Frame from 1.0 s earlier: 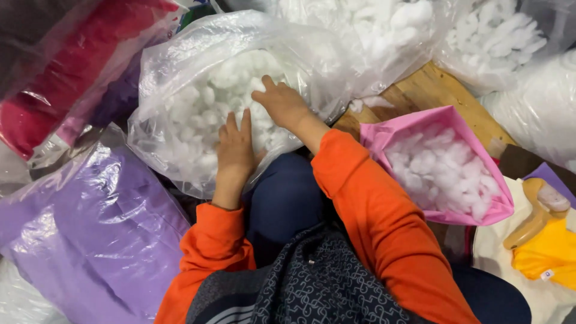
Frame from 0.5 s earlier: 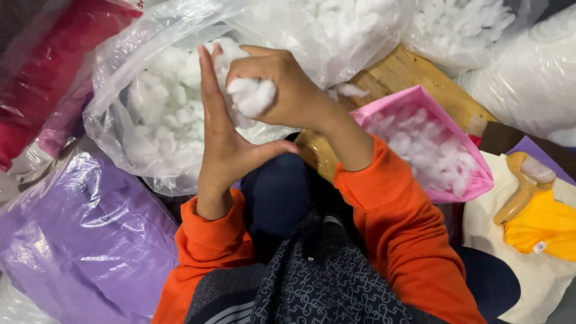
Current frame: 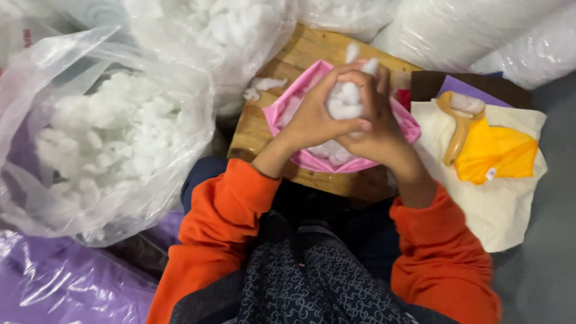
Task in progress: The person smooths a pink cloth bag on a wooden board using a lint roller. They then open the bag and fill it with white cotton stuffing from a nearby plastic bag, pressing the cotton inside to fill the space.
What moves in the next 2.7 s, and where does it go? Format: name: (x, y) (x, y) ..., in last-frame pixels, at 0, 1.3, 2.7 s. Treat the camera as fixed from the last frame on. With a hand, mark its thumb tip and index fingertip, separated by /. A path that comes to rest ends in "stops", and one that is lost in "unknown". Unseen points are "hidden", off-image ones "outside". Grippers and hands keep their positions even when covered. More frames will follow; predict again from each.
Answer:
handful of white cotton stuffing: (345, 99) (331, 94) (262, 64)
small tuft of white cotton: hidden (414, 105) (385, 93)
left hand: (370, 127)/(365, 68) (344, 100)/(350, 89) (273, 46)/(270, 47)
right hand: (330, 120)/(346, 79) (394, 108)/(396, 99) (358, 91)/(376, 81)

